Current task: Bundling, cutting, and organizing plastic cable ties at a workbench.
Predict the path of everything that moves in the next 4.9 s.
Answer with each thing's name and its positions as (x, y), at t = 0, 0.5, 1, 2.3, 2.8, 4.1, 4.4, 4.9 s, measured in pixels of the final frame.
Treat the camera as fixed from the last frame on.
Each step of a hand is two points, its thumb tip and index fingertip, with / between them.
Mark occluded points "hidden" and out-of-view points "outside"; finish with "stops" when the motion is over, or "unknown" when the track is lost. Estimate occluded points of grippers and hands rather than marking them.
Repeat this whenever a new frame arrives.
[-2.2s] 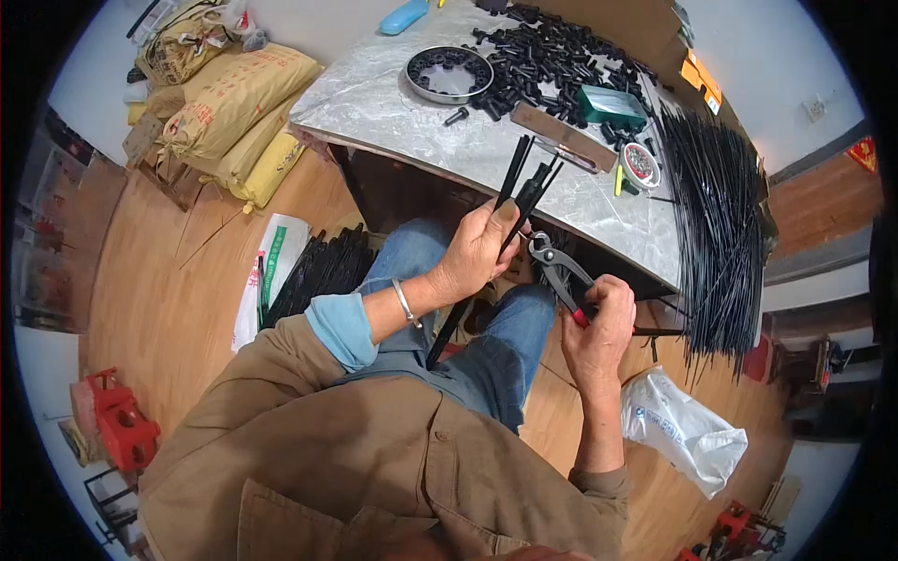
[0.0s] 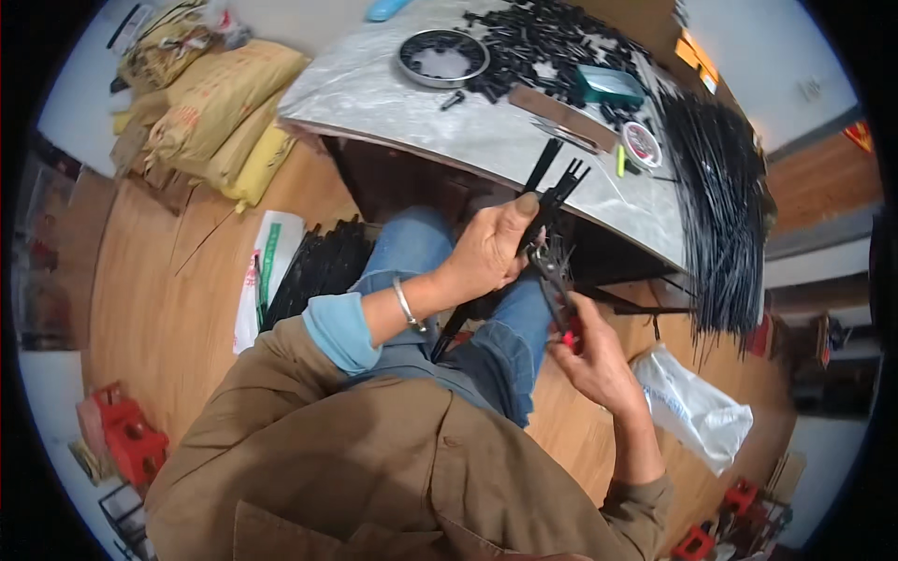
red-handled pincers: (557, 297) (557, 319) (553, 318) (590, 273) (563, 286) (540, 326) (559, 299) (562, 319)
left hand: (526, 201)/(537, 243) (523, 195)/(537, 253) (514, 190)/(533, 251) (531, 202)/(538, 242) (530, 202)/(536, 240) (533, 208)/(553, 247) (529, 200)/(552, 243) (536, 212)/(555, 252)
right hand: (556, 350)/(561, 319) (564, 336)/(536, 343) (547, 338)/(541, 365) (618, 311)/(633, 281) (569, 330)/(588, 316) (536, 368)/(531, 353) (553, 333)/(559, 303) (564, 342)/(562, 330)

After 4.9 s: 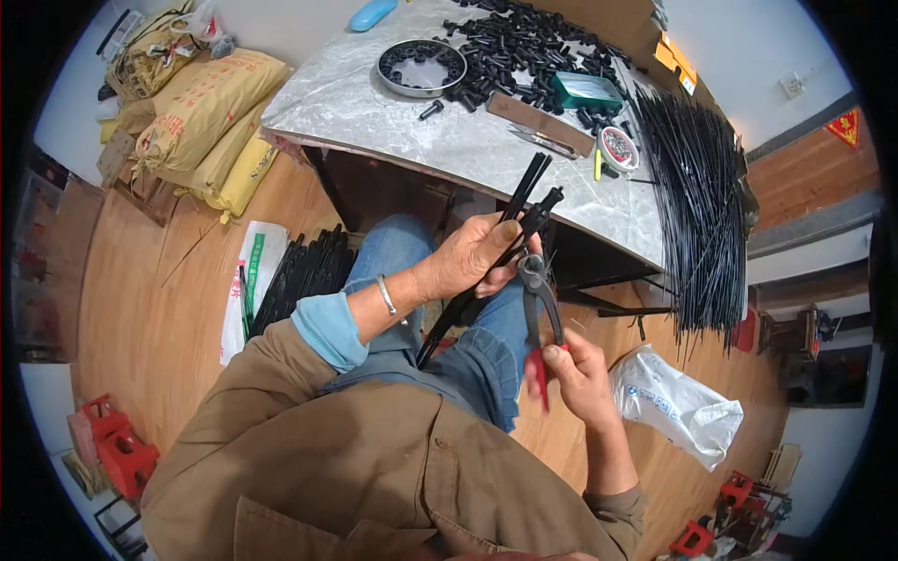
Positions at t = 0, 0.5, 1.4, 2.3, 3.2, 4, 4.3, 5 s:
bundle of black rods: (491, 261) (489, 266) (485, 261) (488, 263) (495, 240) (492, 231) (487, 241) (507, 270)
red-handled pincers: (543, 323) (546, 326) (557, 301) (543, 323) (618, 129) (614, 121) (628, 115) (591, 265)
left hand: (513, 220)/(534, 257) (516, 227)/(533, 255) (517, 228)/(530, 253) (525, 222)/(539, 261) (513, 193)/(530, 239) (501, 186)/(518, 227) (501, 194)/(519, 230) (536, 236)/(549, 247)
right hand: (546, 345)/(543, 334) (557, 340)/(552, 331) (564, 343)/(561, 319) (536, 335)/(515, 339) (623, 150)/(631, 151) (619, 138)/(624, 138) (622, 132)/(629, 137) (571, 247)/(551, 259)

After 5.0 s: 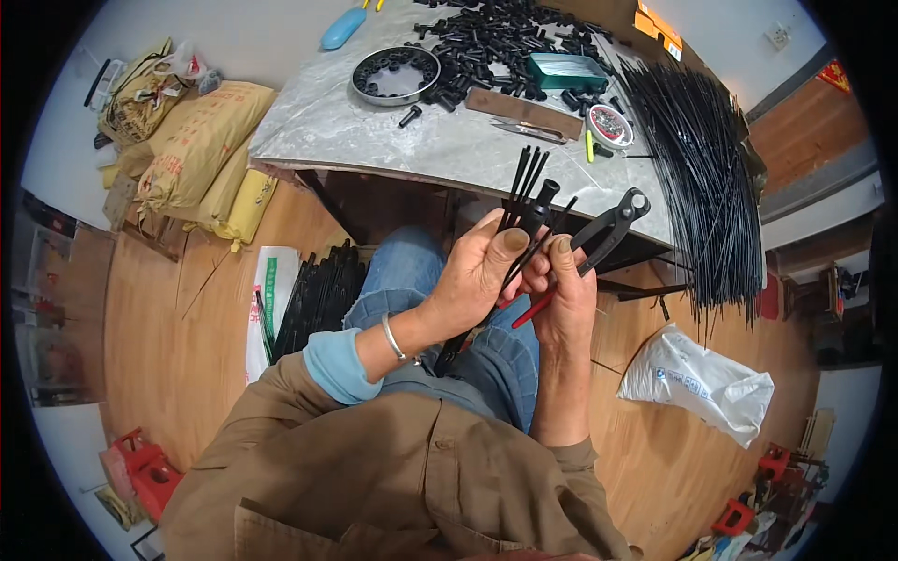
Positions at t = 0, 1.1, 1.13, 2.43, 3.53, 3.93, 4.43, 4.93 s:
bundle of black rods: (498, 269) (499, 274) (499, 274) (484, 269) (476, 267) (467, 262) stops
red-handled pincers: (588, 252) (584, 259) (584, 258) (567, 234) (526, 334) (537, 301) (542, 313) (536, 286)
left hand: (520, 231)/(540, 239) (530, 232)/(545, 237) (530, 232)/(545, 236) (500, 205)/(534, 241) (496, 208)/(524, 256) (481, 201)/(515, 245) (474, 196)/(512, 245) (477, 196)/(511, 234)
right hand: (564, 236)/(545, 252) (557, 238)/(543, 250) (557, 238)/(543, 250) (543, 234)/(530, 230) (542, 337)/(501, 322) (531, 323)/(527, 302) (536, 327)/(521, 311) (529, 303)/(530, 283)

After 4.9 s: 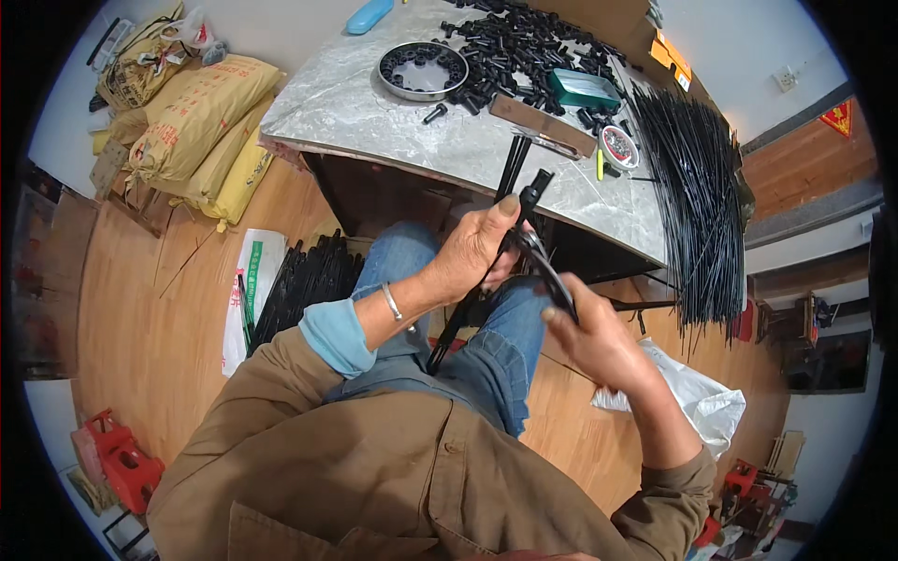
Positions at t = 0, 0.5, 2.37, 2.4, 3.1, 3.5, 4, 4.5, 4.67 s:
bundle of black rods: (488, 264) (469, 236) (621, 287) (614, 283) (518, 303) (526, 302) (526, 315) (569, 323) (565, 335)
red-handled pincers: (558, 292) (563, 182) (574, 184) stops
thin metal wire: hidden hidden (638, 271) (632, 267) (551, 240) (559, 242) (564, 248) (642, 284) (647, 286)
left hand: (509, 203)/(530, 241) (504, 168)/(503, 193) (628, 300)/(642, 271) (627, 298)/(639, 273) (558, 239)/(556, 246) (551, 235)/(552, 226) (552, 246)/(545, 232) (540, 323)/(550, 289) (527, 319)/(548, 306)
right hand: (545, 307)/(545, 289) (542, 187)/(563, 169) (563, 280)/(568, 275) (557, 279)/(563, 271) (531, 258)/(536, 269) (563, 245)/(555, 232) (566, 257)/(551, 239) (649, 291)/(614, 282) (666, 292)/(633, 290)

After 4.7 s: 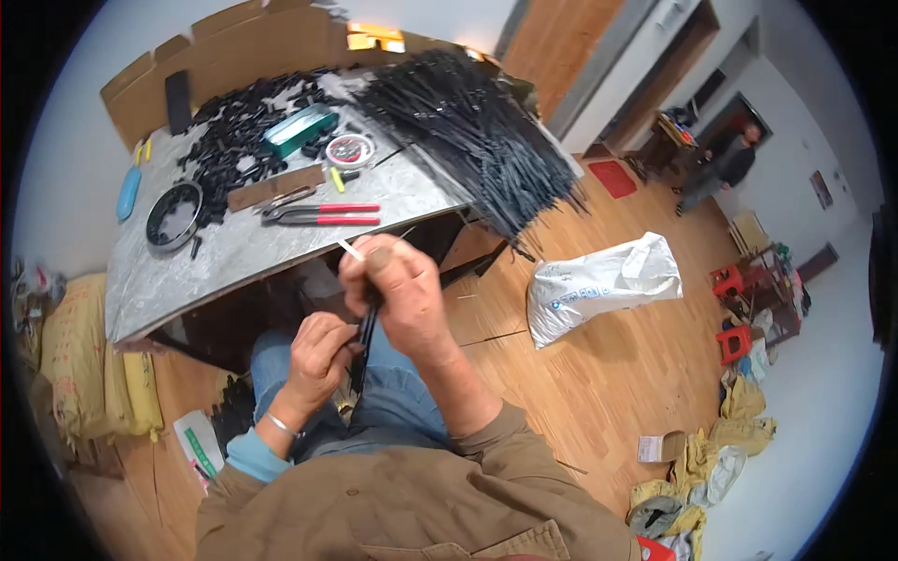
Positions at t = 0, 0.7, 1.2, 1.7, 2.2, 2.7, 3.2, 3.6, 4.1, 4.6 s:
bundle of black rods: (362, 341) (394, 316) (389, 315) (389, 315) (391, 315) (342, 311) (316, 342) (322, 343) (312, 348) (310, 347)
thin metal wire: (362, 258) (429, 234) (419, 233) (418, 237) (422, 239) (363, 247) (328, 262) (333, 267) (323, 272) (319, 272)
left hand: (352, 346)/(353, 325) (391, 287)/(386, 282) (383, 290)/(377, 281) (380, 294)/(375, 283) (382, 303)/(377, 291) (365, 284)/(362, 281) (299, 260)/(318, 273) (302, 260)/(322, 284) (302, 268)/(309, 299) (288, 263)/(313, 293)
right hand: (380, 250)/(358, 270) (442, 227)/(422, 232) (427, 226)/(410, 234) (426, 230)/(410, 239) (425, 229)/(410, 235) (371, 250)/(363, 248) (329, 258)/(329, 273) (349, 244)/(335, 274) (331, 278)/(324, 288) (321, 286)/(320, 291)

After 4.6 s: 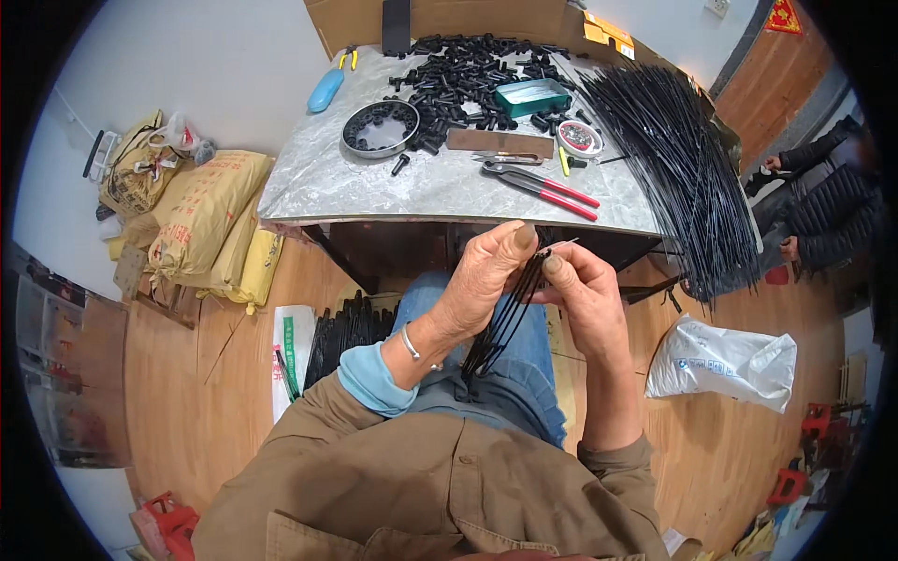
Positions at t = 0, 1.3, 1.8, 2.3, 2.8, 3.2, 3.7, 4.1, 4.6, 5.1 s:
bundle of black rods: (507, 314) (473, 283) (476, 272) (482, 275) (497, 288) (504, 285) (509, 286) (513, 289) (517, 292) (521, 293)
small black notched plastic ring: hidden hidden hidden (502, 196) (520, 210) (526, 211) (534, 212) (539, 219) stops
left hand: (527, 227)/(533, 265) (386, 121)/(381, 119) (386, 127)/(386, 122) (504, 188)/(515, 188) (515, 194)/(528, 199) (526, 195)/(530, 199) (540, 196)/(537, 204) (547, 200)/(535, 211) (546, 218)/(543, 212) (545, 227)/(546, 212)
right hand: (543, 262)/(535, 265) (503, 243)/(499, 240) (507, 226)/(503, 233) (503, 229)/(497, 233) (514, 240)/(505, 240) (518, 241)/(511, 241) (525, 242)/(519, 243) (524, 244)/(517, 247) (529, 243)/(522, 249) (542, 243)/(533, 249)

